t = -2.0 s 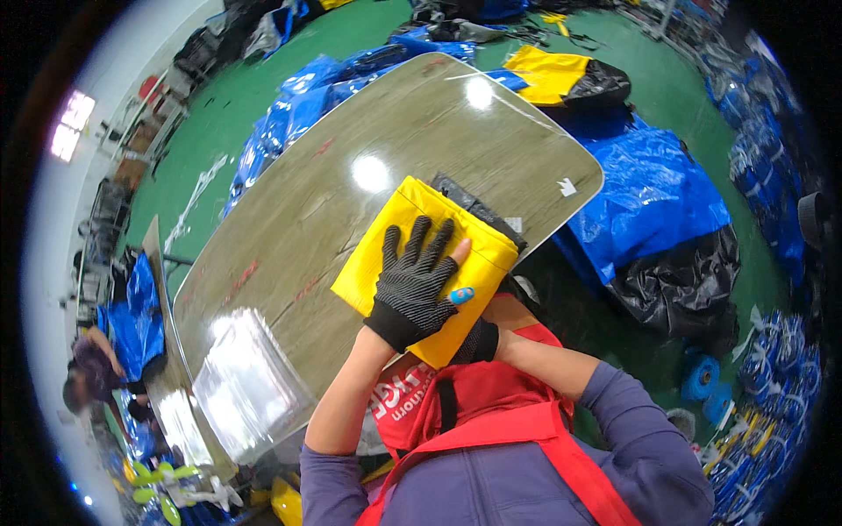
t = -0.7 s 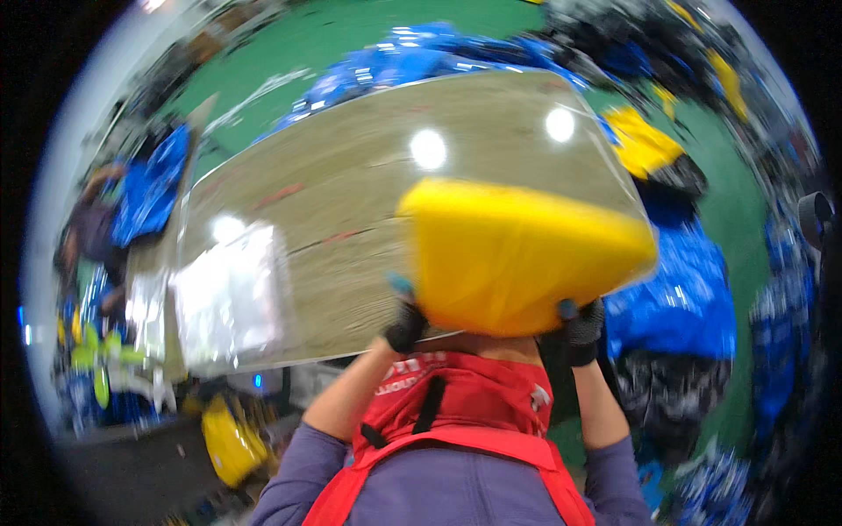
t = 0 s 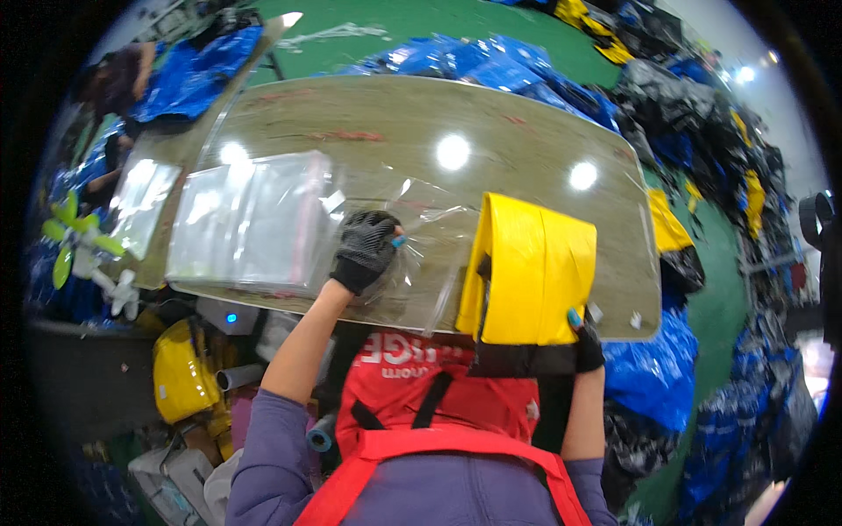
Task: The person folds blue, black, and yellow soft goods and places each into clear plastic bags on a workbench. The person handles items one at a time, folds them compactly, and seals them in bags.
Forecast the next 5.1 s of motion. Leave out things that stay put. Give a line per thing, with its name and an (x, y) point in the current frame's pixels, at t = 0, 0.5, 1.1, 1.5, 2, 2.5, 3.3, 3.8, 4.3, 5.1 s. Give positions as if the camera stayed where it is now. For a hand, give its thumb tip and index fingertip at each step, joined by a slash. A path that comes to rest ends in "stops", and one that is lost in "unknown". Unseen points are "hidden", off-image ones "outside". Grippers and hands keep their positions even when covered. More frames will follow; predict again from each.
folded yellow and black tarp bag: (533, 283) (536, 318) (448, 351) (454, 357) (439, 356) (440, 368) (462, 388) (459, 379) (452, 378) (438, 380)
clear plastic bag: (401, 243) (413, 238) (434, 238) (471, 245) (468, 252) (466, 276) (490, 318) (473, 330) (465, 312) (453, 344)
left hand: (386, 237)/(384, 232) (445, 270)/(441, 258) (439, 299)/(439, 292) (436, 311)/(445, 288) (406, 274)/(402, 256) (390, 339)/(387, 308) (405, 352)/(409, 342) (416, 413)/(411, 358) (413, 380)/(417, 346) (398, 364)/(401, 340)
right hand: (569, 313)/(570, 292) (584, 323)/(582, 299) (525, 277)/(509, 275) (528, 310)/(524, 300) (517, 335)/(518, 323) (496, 360)/(500, 337) (509, 376)/(516, 359) (494, 422)/(488, 398) (498, 418)/(497, 383) (488, 394)/(482, 377)

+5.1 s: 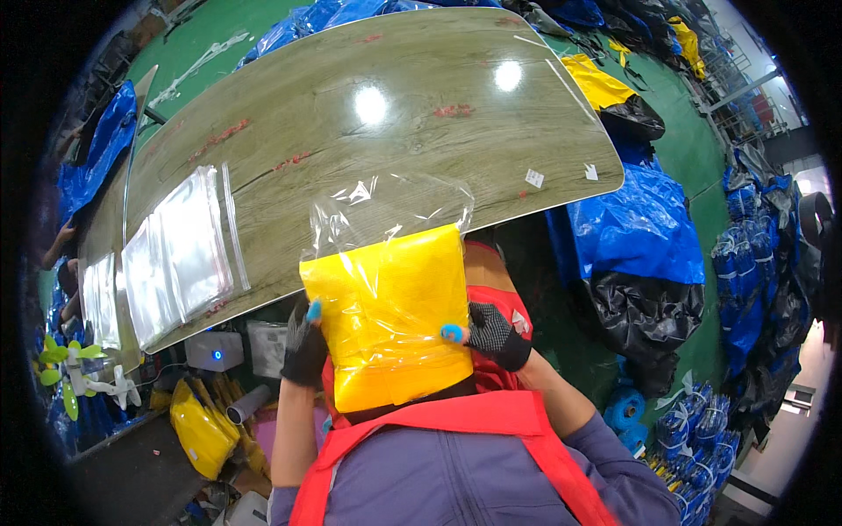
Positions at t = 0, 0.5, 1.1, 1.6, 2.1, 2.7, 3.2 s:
folded yellow and black tarp bag: (392, 320) (395, 320) (393, 321) (428, 315) (385, 277) (394, 290) (388, 286)
clear plastic bag: (391, 276) (395, 293) (389, 310) (435, 322) (385, 304) (395, 310) (389, 294)
left hand: (343, 320)/(344, 296) (345, 311)/(348, 295) (348, 313)/(348, 295) (342, 330)/(343, 287) (326, 273)/(302, 229) (324, 279)/(330, 256) (313, 204)/(318, 211)
right hand: (449, 313)/(441, 298) (449, 294)/(443, 278) (439, 297)/(431, 289) (494, 228)/(465, 193) (433, 283)/(441, 196) (463, 249)/(462, 237) (444, 190)/(445, 184)

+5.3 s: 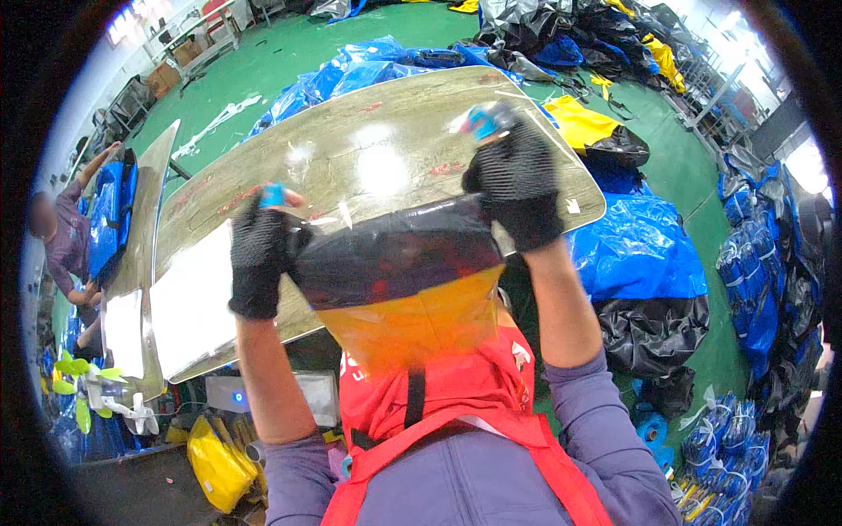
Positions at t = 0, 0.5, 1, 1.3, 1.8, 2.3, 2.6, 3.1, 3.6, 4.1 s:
folded yellow and black tarp bag: (405, 283) (404, 317) (397, 309) (399, 306) (399, 303) (403, 316) (409, 334) (332, 70) stops
clear plastic bag: (405, 276) (401, 300) (394, 296) (396, 294) (394, 290) (402, 314) (407, 330) (332, 70) stops
blue and black tarp bag: (645, 280) (645, 280) (645, 280) (645, 280) (645, 280) (645, 280) (645, 280) (670, 200) (437, 219) (402, 245)
thin adhesive liner strip: hidden hidden (484, 112) (504, 128) (538, 158) (538, 158) (538, 158) (538, 158) hidden hidden
left hand: (270, 209)/(289, 215) (309, 218)/(333, 216) (307, 230)/(327, 223) (295, 236)/(315, 232) (276, 255)/(296, 244) (307, 300)/(305, 285) (328, 311)/(328, 287) (308, 140)/(339, 140) (230, 159)/(250, 145) (233, 254)/(217, 247)
right hand: (479, 145)/(470, 139) (380, 185)/(372, 170) (455, 65)/(459, 67) (468, 171)/(458, 177) (419, 170)/(406, 181) (440, 277)/(413, 250) (536, 259)/(559, 241) (605, 193)/(601, 176) (480, 314)/(466, 277) (587, 180)/(591, 166)

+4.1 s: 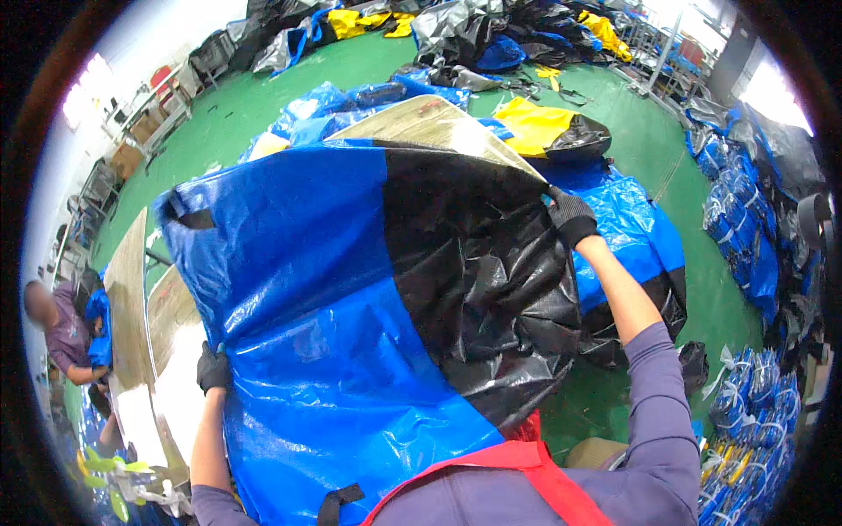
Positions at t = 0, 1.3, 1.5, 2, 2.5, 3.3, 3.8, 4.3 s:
blue and black tarp bag: (375, 309) (394, 331) (396, 326) (418, 317) (398, 273) (400, 288) (398, 310) (400, 318)
left hand: (222, 343)/(206, 338) (302, 310)/(285, 273) (326, 321)/(304, 290) (384, 274)/(368, 238) (350, 214)/(348, 187) (468, 240)/(458, 200) (309, 269)/(324, 261) (305, 335)/(284, 309)
right hand: (548, 196)/(549, 178) (421, 249)/(407, 213) (433, 260)/(418, 222) (504, 175)/(517, 168) (502, 148)/(498, 133) (500, 161)/(498, 133) (454, 250)/(447, 250) (462, 245)/(452, 204)

